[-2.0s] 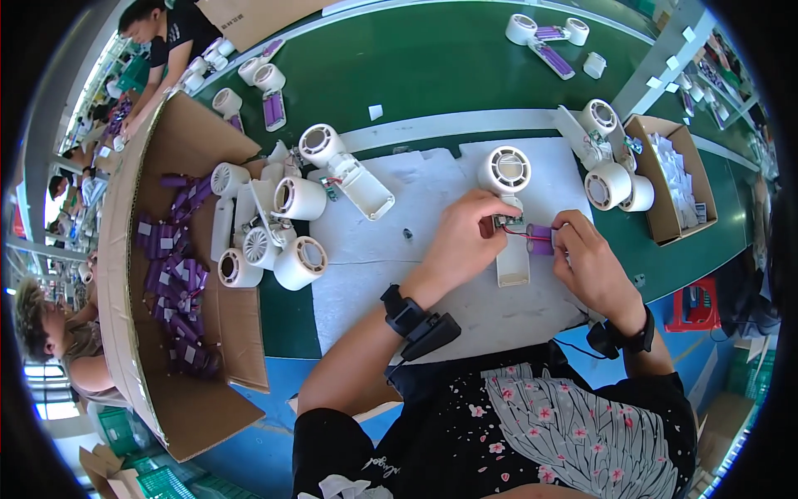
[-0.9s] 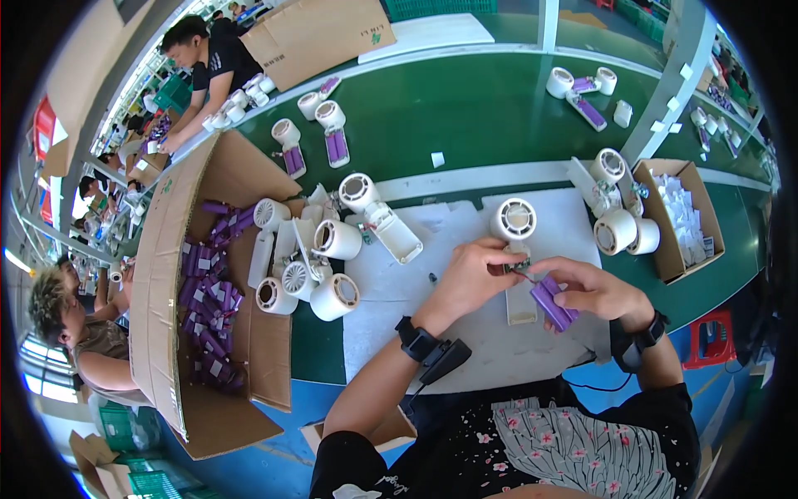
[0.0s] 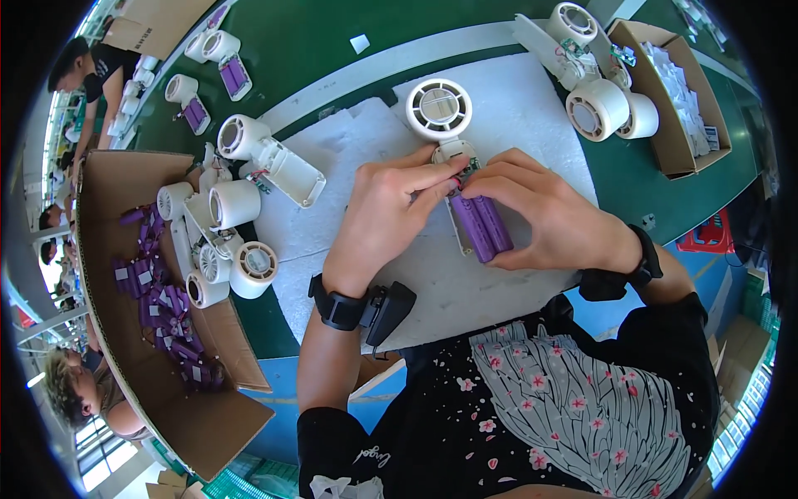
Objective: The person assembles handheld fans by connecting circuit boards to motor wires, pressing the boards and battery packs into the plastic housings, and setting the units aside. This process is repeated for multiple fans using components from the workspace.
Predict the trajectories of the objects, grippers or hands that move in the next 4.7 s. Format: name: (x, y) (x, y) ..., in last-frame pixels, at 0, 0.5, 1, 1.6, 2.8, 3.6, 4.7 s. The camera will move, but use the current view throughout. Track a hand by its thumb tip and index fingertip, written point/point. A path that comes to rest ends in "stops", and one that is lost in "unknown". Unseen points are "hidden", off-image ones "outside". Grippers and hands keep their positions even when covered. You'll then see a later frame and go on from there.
white fan housing: (451, 156) (450, 151) (447, 150) (444, 154) (447, 152) (436, 112) outside
purple battery pack: (480, 226) (472, 211) (468, 209) (457, 208) (457, 211) (447, 173) (402, 7)
white fan housing: (271, 158) (271, 158) (271, 158) (271, 158) (271, 158) (271, 158) (354, 123)
left hand: (447, 184)/(460, 158) (443, 185)/(463, 156) (447, 188)/(462, 154) (463, 217)/(468, 157) (467, 203)/(467, 153) (457, 162)/(447, 116) (346, 93)/(329, 101)
right hand: (499, 255)/(467, 193) (502, 256)/(480, 212) (502, 260)/(485, 215) (495, 242)/(483, 194) (488, 238)/(454, 173) (493, 199)/(464, 139) (431, 97)/(417, 87)

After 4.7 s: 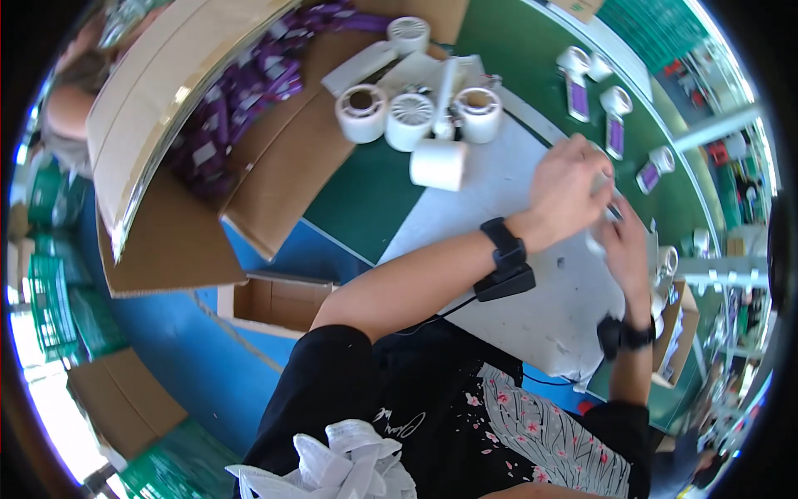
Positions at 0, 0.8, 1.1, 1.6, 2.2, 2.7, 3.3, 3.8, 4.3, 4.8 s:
white fan housing: (601, 200) (575, 285) (585, 281) (582, 277) (591, 251) stops
purple battery pack: hidden hidden hidden (349, 147) (531, 281) (506, 284) (625, 261) (625, 270) (627, 277) (594, 291)
small green circuit board: hidden hidden hidden hidden hidden (558, 247) (549, 253) (533, 250) (526, 259) (533, 256)
left hand: (613, 187)/(601, 175) (588, 240)/(592, 225) (609, 235)/(613, 220) (594, 248)/(599, 235) (575, 261)/(575, 251) (563, 258)/(568, 253) (561, 270)/(568, 260) (560, 264)/(569, 252) (555, 266)/(564, 260) (560, 272)/(577, 249)
right hand: (604, 223)/(601, 210) (359, 223)/(354, 197) (249, 194)/(241, 177) (343, 159)/(336, 127) (595, 265)/(598, 244) (531, 298)/(533, 270) (657, 260)/(635, 228) (644, 262)/(618, 245) (650, 269)/(625, 251) (585, 272)/(600, 269)

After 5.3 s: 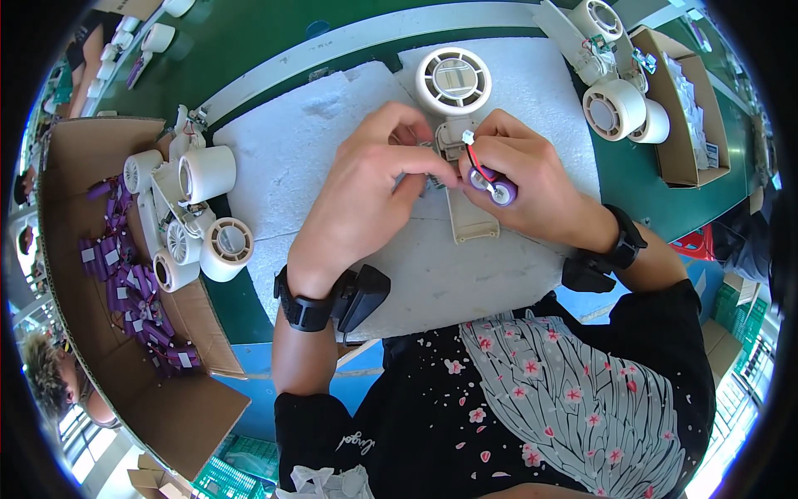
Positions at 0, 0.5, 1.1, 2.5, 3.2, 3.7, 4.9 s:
purple battery pack: (494, 187) (504, 185) (530, 165) hidden (512, 183) (514, 166) (523, 154)
small green circuit board: (429, 174) (432, 168) (432, 164) (438, 149) (451, 147) (464, 144) (475, 141)
left hand: (417, 183)/(443, 169) (437, 186)/(450, 169) (447, 183)/(448, 164) (431, 178)/(443, 136) (433, 172)/(457, 131) (435, 165)/(456, 123) (442, 161)/(454, 134)
right hand: (462, 187)/(472, 173) (466, 206)/(465, 174) (481, 175)/(475, 166) unknown

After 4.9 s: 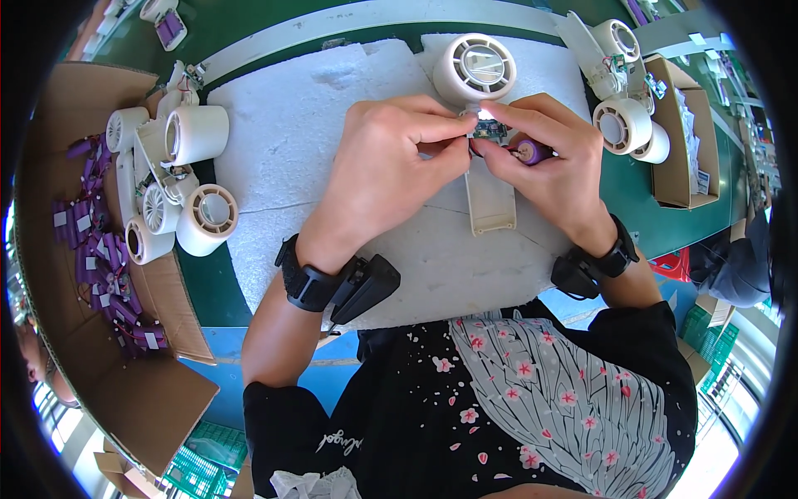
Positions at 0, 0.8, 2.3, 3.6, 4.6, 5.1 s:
white fan housing: (485, 135) (485, 135) (481, 134) (459, 111) stops
purple battery pack: (530, 150) (541, 143) (536, 149) (517, 135) (505, 134) (509, 136)
small green circuit board: (490, 128) (488, 125) (485, 133) (457, 110) stops
left hand: (454, 143)/(469, 118) (458, 144)/(473, 119) (457, 145)/(473, 117) (434, 131)/(466, 103) (440, 134)/(464, 104) (443, 133)/(465, 105)
right hand: (485, 146)/(485, 102) (494, 141)/(490, 110) (498, 141)/(496, 122) (520, 155)/(511, 134) (531, 147)/(527, 136) (534, 140)/(532, 132)

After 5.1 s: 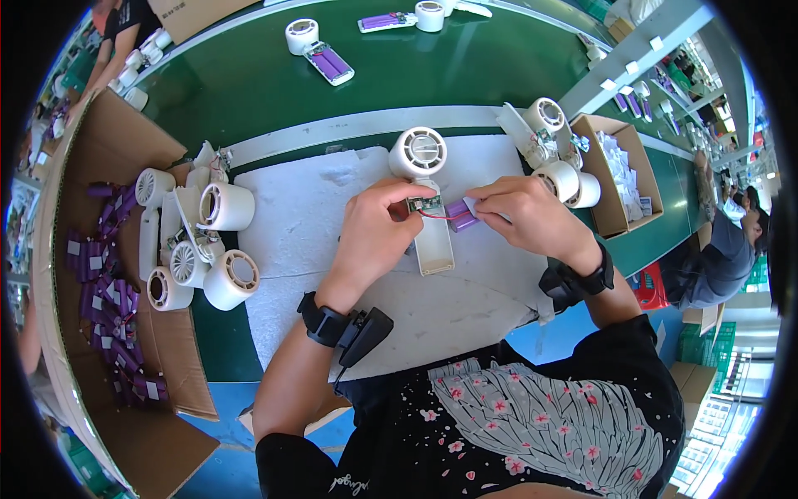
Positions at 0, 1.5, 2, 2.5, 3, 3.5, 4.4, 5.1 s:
white fan housing: (426, 200) (427, 203) (439, 199) (434, 196) (442, 211) (426, 196) stops
purple battery pack: (464, 215) (467, 209) (467, 209) (467, 209) (467, 209) (471, 209) (484, 232) (442, 248)
white fan housing: (464, 7) hidden (520, 0) (290, 110) (257, 180) stops
small green circuit board: (424, 203) (426, 215) (440, 208) (432, 196) (438, 194) (425, 197) (429, 203) (432, 202)
left hand: (416, 220)/(431, 196) (408, 229)/(424, 207) (429, 219)/(447, 196) (424, 206)/(441, 187) (427, 203)/(447, 184) (418, 213)/(434, 189) (419, 223)/(432, 190) (416, 216)/(429, 192)
right hand: (485, 216)/(483, 209) (487, 29)/(476, 10) (509, 6)/(527, 18) (282, 121)/(294, 116) (359, 214)/(325, 179) (476, 228)/(447, 192) (506, 271)/(452, 197) (457, 277)/(435, 224)

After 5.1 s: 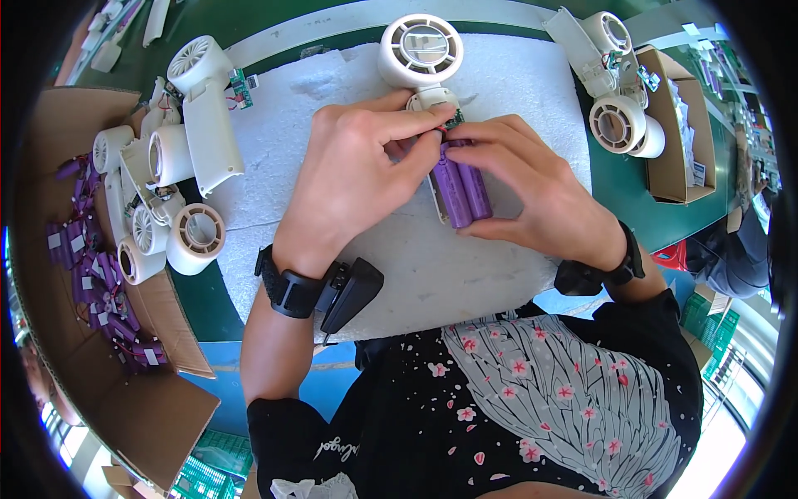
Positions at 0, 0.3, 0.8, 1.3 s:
white fan housing: (435, 115) (437, 114) (441, 112) (454, 124)
small green circuit board: (450, 121) (452, 122) (442, 126) (449, 140)
left hand: (426, 139)/(447, 107) (432, 134)/(446, 108) (429, 163)/(444, 114) (454, 179)/(459, 122)
right hand: (477, 222)/(453, 154) (475, 222)/(464, 174) (467, 221)/(472, 181) (461, 178)/(470, 141)

